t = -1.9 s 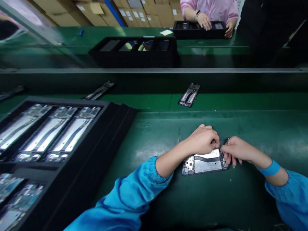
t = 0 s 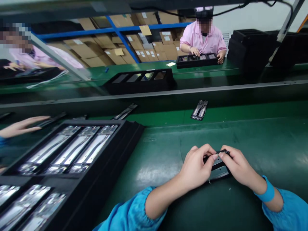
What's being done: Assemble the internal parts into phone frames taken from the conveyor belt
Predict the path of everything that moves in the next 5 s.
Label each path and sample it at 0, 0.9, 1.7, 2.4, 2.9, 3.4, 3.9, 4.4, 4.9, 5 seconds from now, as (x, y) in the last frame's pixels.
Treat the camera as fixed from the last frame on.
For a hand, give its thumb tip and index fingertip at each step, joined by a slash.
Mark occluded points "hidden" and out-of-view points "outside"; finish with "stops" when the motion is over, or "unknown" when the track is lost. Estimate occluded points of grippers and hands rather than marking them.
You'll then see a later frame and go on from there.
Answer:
black phone frame with silver plate: (217, 167) (229, 176) (222, 98) stops
black phone frame with silver plate: (200, 110) (200, 110) (202, 118) (206, 170) (210, 175) (212, 177) (211, 177) (213, 178) (207, 173) (208, 174)
thin black tweezers: hidden hidden (242, 120) hidden hidden hidden hidden hidden (223, 162) (220, 168)
left hand: (215, 156)/(215, 159) (218, 156)/(217, 159) (203, 119)/(199, 124) (211, 171)/(211, 152) (213, 163)/(211, 166) (216, 166)/(213, 170) (214, 163)/(211, 169) (216, 162)/(217, 162) (215, 184)/(218, 164) (215, 193)/(219, 166)
right hand: (220, 154)/(225, 163) (225, 152)/(229, 163) (235, 119)/(233, 120) (235, 155)/(233, 159) (224, 171)/(233, 179) (219, 166)/(228, 176) (223, 165)/(227, 173) (223, 165)/(229, 173) (228, 162)/(223, 165) (227, 169)/(222, 170)

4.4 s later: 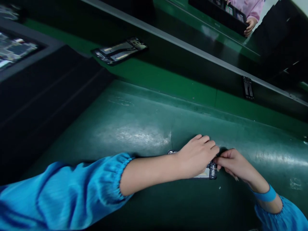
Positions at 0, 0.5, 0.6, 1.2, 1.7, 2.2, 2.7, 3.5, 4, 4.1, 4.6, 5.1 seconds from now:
black phone frame with silver plate: (201, 171) (200, 168) (200, 168) (200, 167) (200, 168) (199, 168) (199, 168) (200, 168) (195, 167) stops
thin black tweezers: hidden (223, 163) (217, 167) (225, 157) (225, 158) (225, 159) (225, 159) (221, 149) (219, 148) stops
left hand: (210, 156)/(210, 157) (207, 182)/(214, 162) (203, 191)/(214, 163) (204, 191)/(213, 158) (205, 190)/(214, 157) (206, 190)/(214, 157) (206, 190)/(214, 157) (207, 184)/(212, 161) (186, 146)/(185, 150) (185, 147)/(185, 151) (186, 148)/(185, 152) (190, 148)/(189, 154)
right hand: (214, 160)/(219, 170) (230, 165)/(222, 165) (225, 171)/(218, 170) (218, 154)/(218, 164) (218, 154)/(219, 164) (218, 155)/(219, 164) (219, 156)/(220, 165) (213, 157)/(218, 167) (212, 158)/(215, 166) stops

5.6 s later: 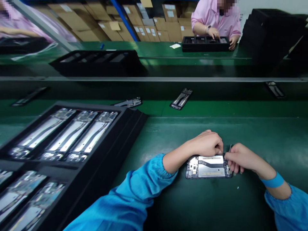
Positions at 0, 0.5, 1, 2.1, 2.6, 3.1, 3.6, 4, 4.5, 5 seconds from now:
black phone frame with silver plate: (209, 167) (218, 167) (236, 168) (237, 146) (240, 105) (244, 103) stops
black phone frame with silver plate: (181, 99) (181, 99) (181, 99) (181, 99) (194, 104) (218, 164) (220, 174) (222, 174) (225, 176) (225, 175)
thin black tweezers: (230, 148) (242, 140) hidden hidden hidden hidden hidden hidden hidden hidden
left hand: (219, 150)/(221, 155) (216, 153)/(214, 153) (223, 152)/(224, 152) (208, 124)/(204, 119) (193, 113)/(181, 97) (224, 163)/(229, 146) (230, 162)/(227, 165) (232, 163)/(228, 165) (233, 166)/(227, 169) (231, 165)/(227, 169)
right hand: (228, 159)/(230, 167) (233, 143)/(227, 147) (230, 149)/(228, 155) (237, 134)/(238, 140) (242, 111)/(242, 112) (248, 133)/(246, 136) (235, 173)/(245, 177) (236, 170)/(244, 181) (235, 167)/(243, 181) (235, 165)/(243, 179)

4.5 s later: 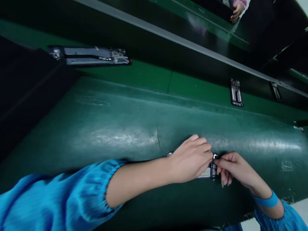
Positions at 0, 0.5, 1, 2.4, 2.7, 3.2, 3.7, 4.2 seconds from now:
black phone frame with silver plate: (201, 171) (202, 170) (201, 171) (197, 169) (198, 169) (198, 169) (189, 168) (189, 170)
thin black tweezers: hidden hidden hidden (224, 156) (222, 158) (218, 160) hidden hidden
left hand: (211, 161)/(204, 163) (210, 159)/(204, 162) (213, 154)/(212, 155) (203, 186)/(213, 159) (204, 183)/(212, 159) (204, 184)/(211, 162) (179, 148)/(179, 155) (183, 149)/(185, 158)
right hand: (213, 161)/(218, 173) (213, 159)/(218, 171) (213, 159)/(223, 173) (224, 152)/(222, 165) (216, 149)/(222, 165) (213, 156)/(218, 168) (211, 157)/(214, 169) (211, 157)/(214, 168)

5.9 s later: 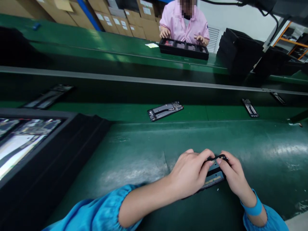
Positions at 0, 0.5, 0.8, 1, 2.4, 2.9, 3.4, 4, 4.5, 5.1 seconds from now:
black phone frame with silver plate: (211, 175) (213, 175) (213, 174) (214, 174) (226, 103) stops
black phone frame with silver plate: (166, 111) (166, 111) (166, 111) (166, 111) hidden hidden (220, 179) (191, 189) (186, 189) (179, 189)
right hand: (218, 158)/(221, 168) (218, 160)/(222, 169) (218, 160)/(222, 169) (218, 159)/(223, 169) (205, 132)/(209, 133) (204, 144)/(212, 145) (199, 175)/(206, 160) (204, 183)/(212, 177) (210, 175)/(213, 181) (206, 172)/(212, 182)

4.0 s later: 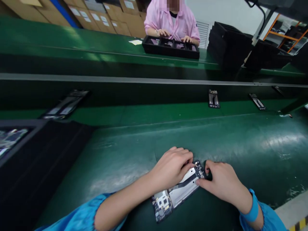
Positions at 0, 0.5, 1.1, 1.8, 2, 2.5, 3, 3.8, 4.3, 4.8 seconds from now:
black phone frame with silver plate: (179, 191) (177, 191) (171, 192) (172, 193) (172, 193) (173, 192) (180, 183) (184, 175) stops
thin black tweezers: hidden hidden hidden hidden hidden hidden (206, 153) (213, 160) (213, 154) (211, 153)
left hand: (192, 164)/(188, 168) (192, 168)/(190, 174) (194, 169)/(192, 175) (194, 169)/(192, 174) (193, 169)/(192, 173) (192, 168)/(194, 167) (203, 182)/(197, 163) (201, 188)/(204, 166) stops
right hand: (199, 181)/(207, 174) (205, 172)/(208, 178) (200, 170)/(206, 179) (201, 168)/(206, 177) (204, 168)/(206, 175) (203, 169)/(207, 174) (208, 152)/(210, 163) (207, 160)/(209, 169) (206, 152)/(210, 164) (207, 162)/(211, 171)

